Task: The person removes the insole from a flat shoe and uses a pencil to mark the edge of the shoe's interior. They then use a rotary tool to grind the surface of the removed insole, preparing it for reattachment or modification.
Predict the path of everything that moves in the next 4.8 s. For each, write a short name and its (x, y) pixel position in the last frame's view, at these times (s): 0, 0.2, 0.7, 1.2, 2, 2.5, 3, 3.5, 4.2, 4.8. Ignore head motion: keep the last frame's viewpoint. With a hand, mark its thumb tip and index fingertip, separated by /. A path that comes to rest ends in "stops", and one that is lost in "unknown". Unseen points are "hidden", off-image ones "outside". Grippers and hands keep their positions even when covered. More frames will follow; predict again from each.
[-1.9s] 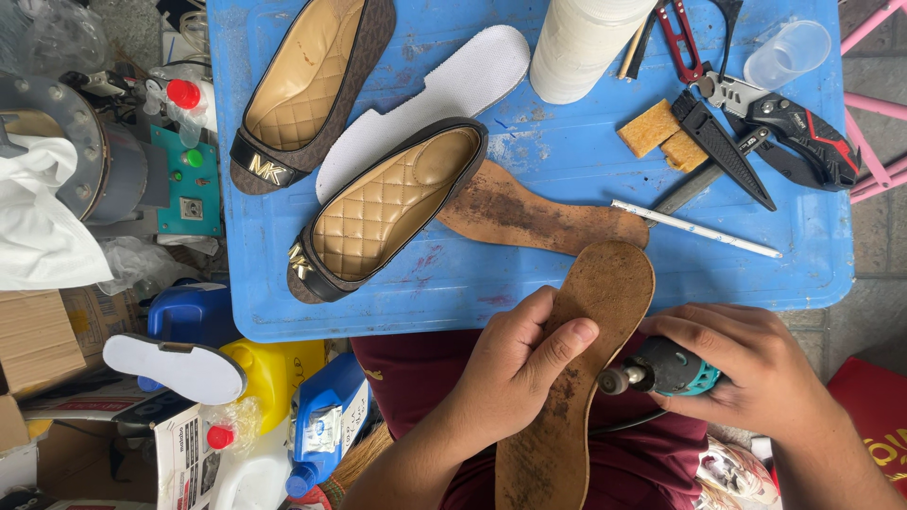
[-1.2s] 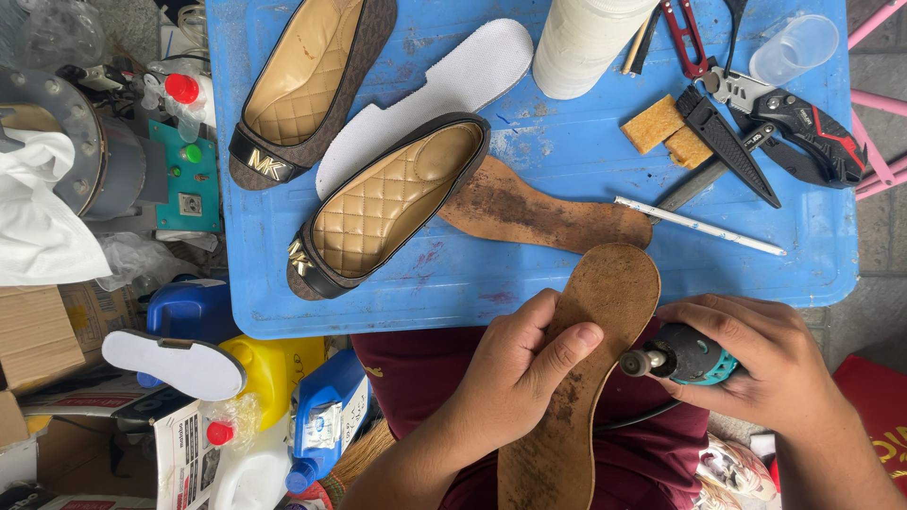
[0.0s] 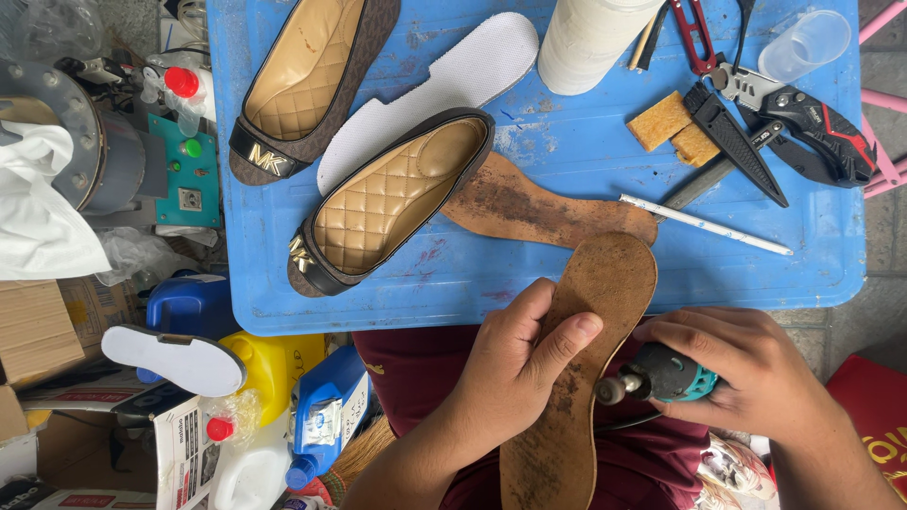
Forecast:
teal and black rotary tool: (667, 375) (680, 364) (676, 360) (663, 376) (681, 346) (667, 358) (680, 348) (665, 365) (655, 381) (649, 379)
left hand: (592, 319)/(563, 336) (592, 318)/(560, 338) (594, 315)/(559, 335) (590, 315)/(556, 336) (584, 311)/(563, 330) (584, 311)/(560, 332) (584, 311)/(557, 334) (588, 315)/(559, 338) (585, 313)/(557, 335) (577, 305)/(555, 324)
right hand: (651, 403)/(648, 333) (657, 392)/(661, 322) (652, 389)/(655, 322) (652, 400)/(649, 330) (654, 368)/(670, 309) (648, 384)/(656, 320) (655, 375)/(667, 313) (647, 393)/(650, 327) (650, 410)/(641, 338) (643, 406)/(632, 342)

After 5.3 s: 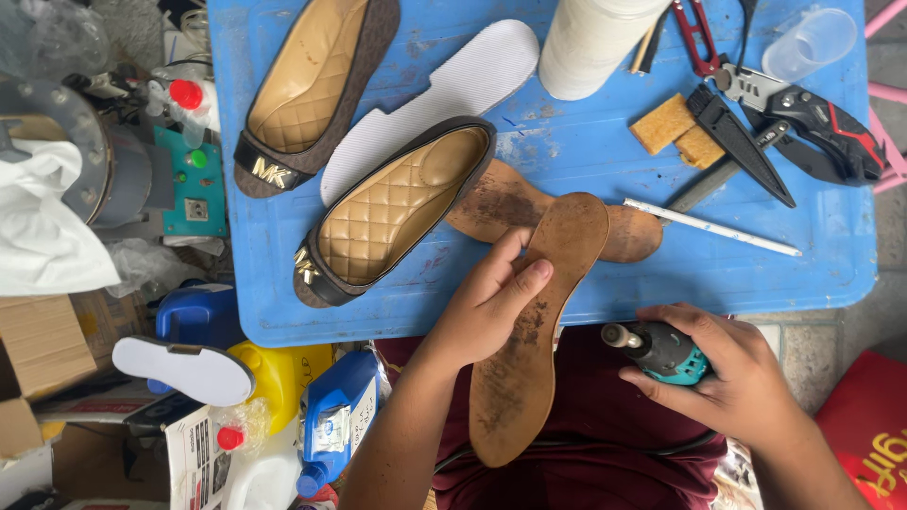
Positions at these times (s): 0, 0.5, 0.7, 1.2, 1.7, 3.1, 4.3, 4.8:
brown insole: (534, 327) (582, 373) (584, 375) (584, 371) (577, 371) stops
teal and black rotary tool: (666, 353) (704, 366) (696, 362) (688, 362) (687, 356) (694, 355) (672, 371) (674, 365)
left hand: (549, 264)/(558, 245) (598, 319)/(607, 303) (600, 323)/(611, 296) (600, 319)/(605, 289) (593, 318)/(595, 287) (593, 314)/(595, 280) (591, 319)/(582, 274) (591, 314)/(582, 272)
right hand: (634, 382)/(652, 323) (661, 383)/(685, 323) (659, 382)/(678, 322) (658, 384)/(674, 322) (653, 382)/(671, 321) (656, 371)/(676, 316) (651, 395)/(658, 331) (651, 396)/(657, 331)

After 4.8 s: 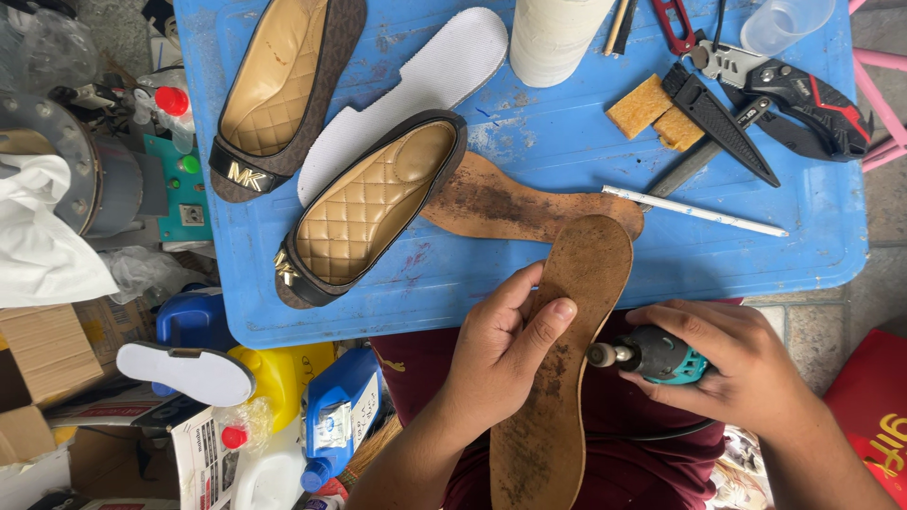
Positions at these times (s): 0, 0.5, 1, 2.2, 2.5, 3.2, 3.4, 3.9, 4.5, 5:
teal and black rotary tool: (659, 356) (652, 367) (662, 354) (647, 370) (648, 370) (656, 356) (642, 378) (645, 373) (645, 371) (649, 359)
right hand: (637, 388)/(640, 322) (636, 393)/(635, 326) (633, 378)/(644, 317) (637, 400)/(624, 334) (640, 400)/(624, 332) (630, 384)/(634, 322) (637, 404)/(624, 335) (631, 399)/(625, 335) (631, 398)/(625, 333) (627, 388)/(628, 325)

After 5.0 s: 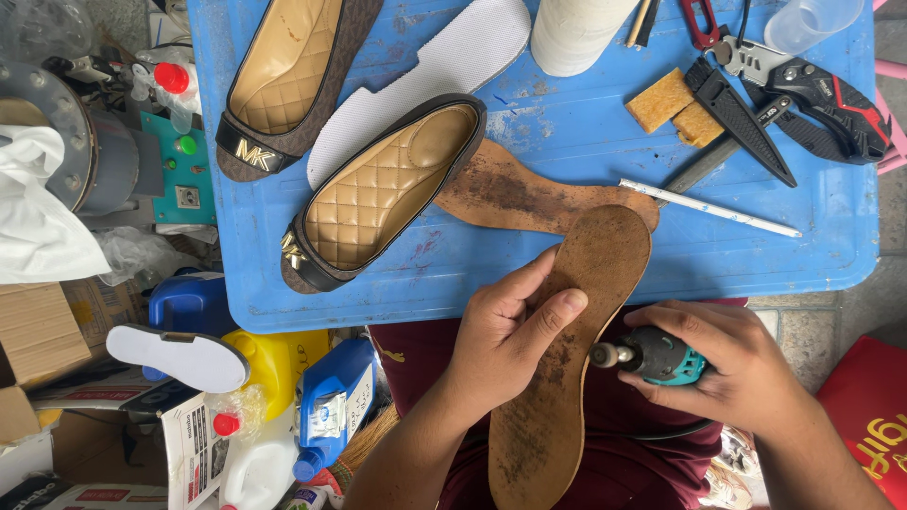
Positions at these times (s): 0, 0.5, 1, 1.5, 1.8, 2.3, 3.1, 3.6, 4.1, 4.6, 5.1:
brown insole: (561, 354) (559, 355) (557, 354) (556, 352) (555, 352) (558, 355) (554, 351) (555, 350) (545, 333) (523, 319) (526, 318)
teal and black rotary tool: (658, 356) (646, 376) (646, 373) (644, 383) (644, 387) (669, 349) (648, 360) (651, 353) (655, 343) (644, 319) (630, 331)
left hand: (577, 302)/(567, 242) (573, 302)/(563, 243) (570, 301)/(561, 244) (569, 299)/(559, 242) (568, 300)/(558, 242) (566, 301)/(554, 248) (564, 294)/(555, 245) (566, 294)/(552, 240) (556, 269)/(551, 221) (547, 251)/(564, 218) (546, 250)/(561, 217)
right hand: (633, 385)/(638, 322) (636, 404)/(623, 335) (637, 404)/(625, 338) (634, 410)/(620, 342) (634, 409)/(624, 342) (631, 367)/(648, 312) (629, 385)/(632, 321) (628, 376)/(634, 317) (623, 367)/(635, 308) (617, 350)/(641, 284) (606, 359)/(624, 292)

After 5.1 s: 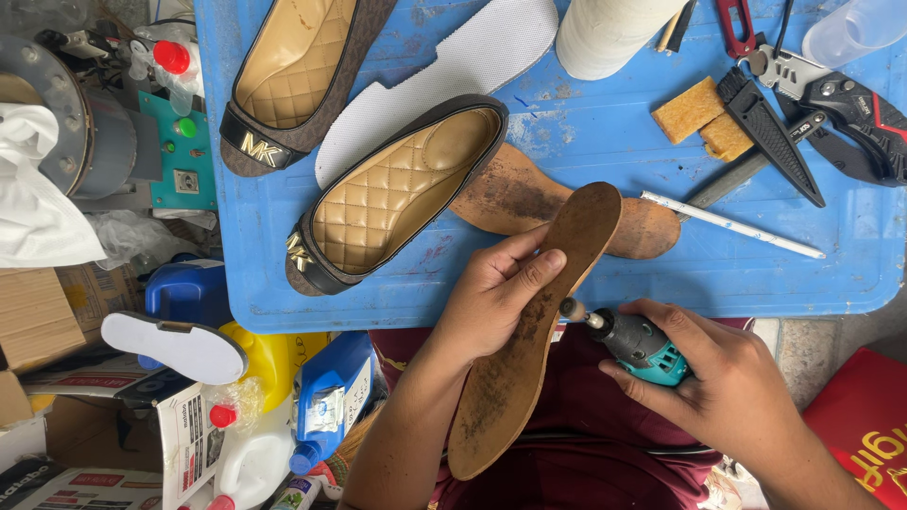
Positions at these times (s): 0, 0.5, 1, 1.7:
teal and black rotary tool: (639, 347) (635, 349) (640, 342) (659, 328)
right hand: (613, 374)/(635, 306) (613, 377)/(633, 308) (615, 375)/(631, 306) (627, 357)/(657, 293)

